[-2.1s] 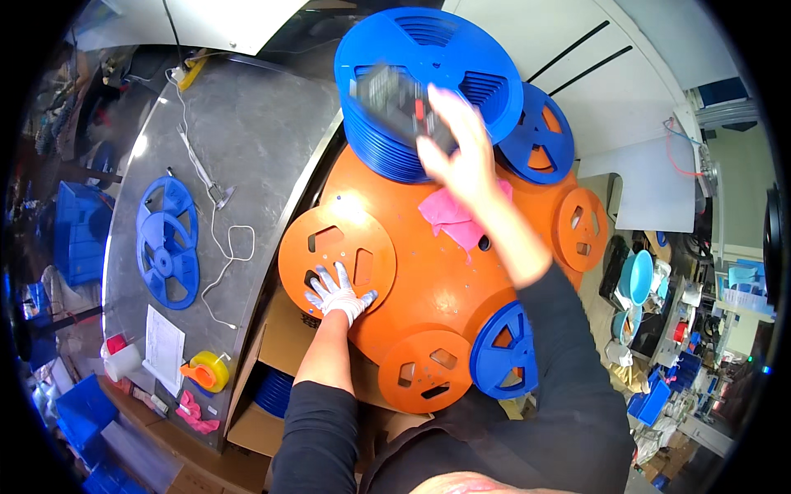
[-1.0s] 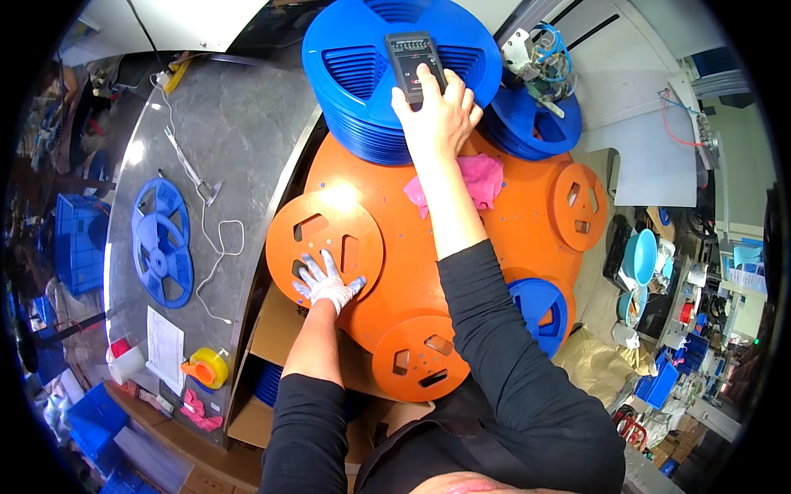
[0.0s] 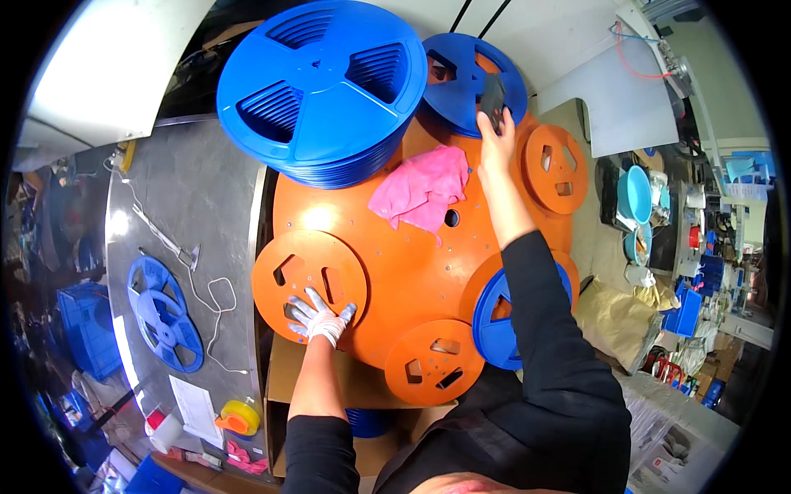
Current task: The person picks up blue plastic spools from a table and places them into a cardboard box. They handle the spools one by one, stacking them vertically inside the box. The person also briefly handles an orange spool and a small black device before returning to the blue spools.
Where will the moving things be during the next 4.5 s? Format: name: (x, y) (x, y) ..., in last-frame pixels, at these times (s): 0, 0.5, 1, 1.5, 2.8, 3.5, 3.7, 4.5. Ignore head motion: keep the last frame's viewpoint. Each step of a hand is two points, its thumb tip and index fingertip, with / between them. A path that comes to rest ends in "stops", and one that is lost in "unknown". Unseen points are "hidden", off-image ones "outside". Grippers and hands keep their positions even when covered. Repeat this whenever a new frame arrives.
small black meter device: (492, 99) (466, 89) (465, 91) (494, 116) (515, 194) stops
small stack of blue spools: (507, 317) (507, 317) (507, 317) (507, 317) (539, 325) (561, 468) (584, 479) (558, 479)
right hand: (485, 111)/(503, 107) (441, 102)/(467, 92) (441, 104)/(465, 93) (473, 128)/(501, 123) (495, 350)/(499, 329) (546, 446)/(542, 445) (567, 468)/(561, 468) (541, 467)/(538, 463)

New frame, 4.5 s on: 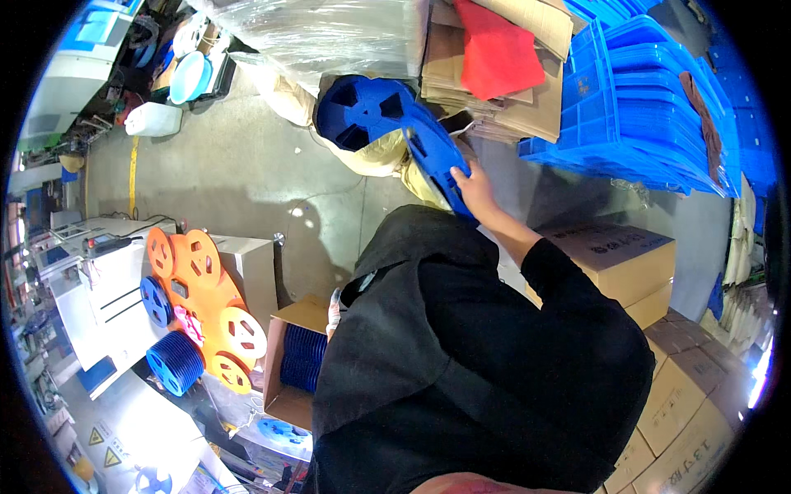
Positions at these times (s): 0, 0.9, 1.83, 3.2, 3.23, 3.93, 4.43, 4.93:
small stack of blue spools: (439, 167) (483, 155) (484, 147) (452, 169) (452, 167) hidden hidden hidden
open cardboard box of blue spools: (299, 361) (299, 361) (299, 361) (299, 361) (299, 361) (299, 361) (299, 361) (327, 354)
left hand: (345, 299)/(343, 293) (344, 279)/(342, 269) (411, 157)/(413, 155) (423, 159)/(418, 164) (425, 156)/(420, 162) (375, 345)/(374, 343) (382, 340)/(386, 338) (373, 326)/(377, 330)
right hand: (454, 166)/(461, 162) (494, 156)/(501, 150) (527, 181)/(529, 192) (441, 192)/(454, 189) (447, 192)/(459, 189) (387, 206)/(377, 197) (305, 277)/(293, 271) (292, 301)/(284, 293)

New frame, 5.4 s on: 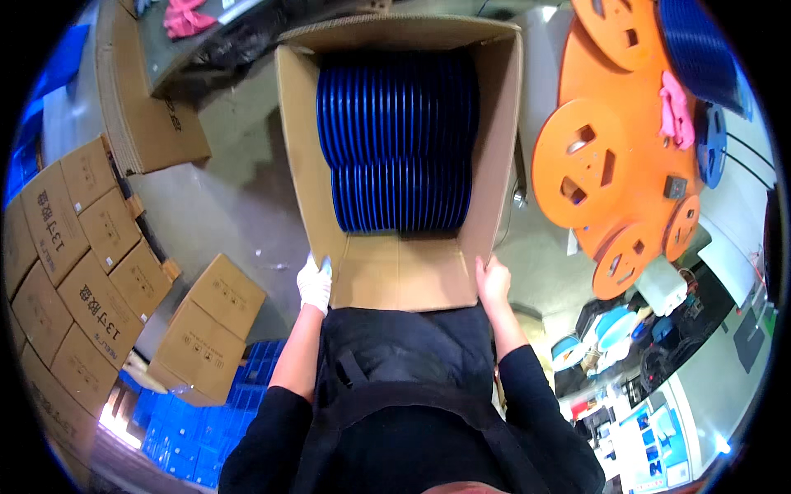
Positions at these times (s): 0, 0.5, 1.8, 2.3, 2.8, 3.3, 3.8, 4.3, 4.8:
open cardboard box of blue spools: (398, 158) (392, 158) (378, 143) (371, 132) (362, 132) stops
left hand: (325, 255)/(318, 243) (309, 234)/(302, 220) (298, 224)/(270, 207) (277, 227)/(273, 203) (283, 236)/(276, 216) stops
right hand: (478, 255)/(487, 250) (494, 227)/(500, 226) (464, 217)/(477, 214) (433, 189)/(457, 175) (446, 180)/(454, 178) (447, 185)/(444, 172) (435, 177)/(435, 171) (423, 176)/(425, 172) (413, 177)/(415, 171)

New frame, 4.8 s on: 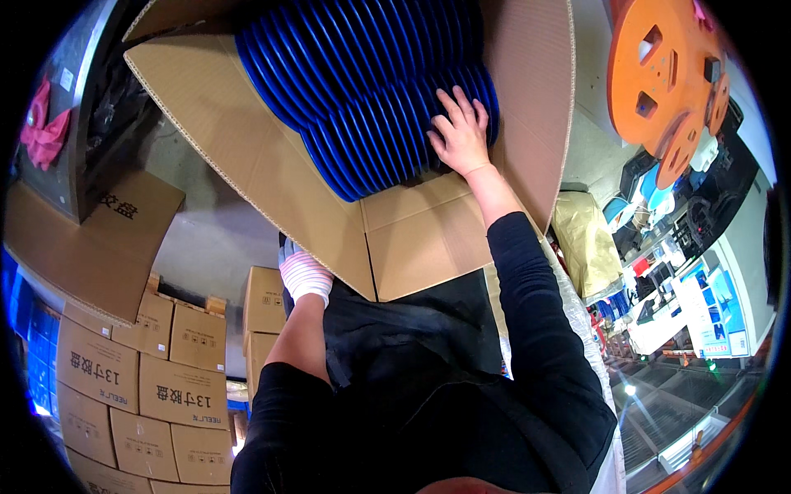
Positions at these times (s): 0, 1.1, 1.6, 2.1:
right hand: (438, 131)/(439, 125) (413, 144)/(410, 138) (405, 147)/(394, 144) (391, 156)/(395, 147)

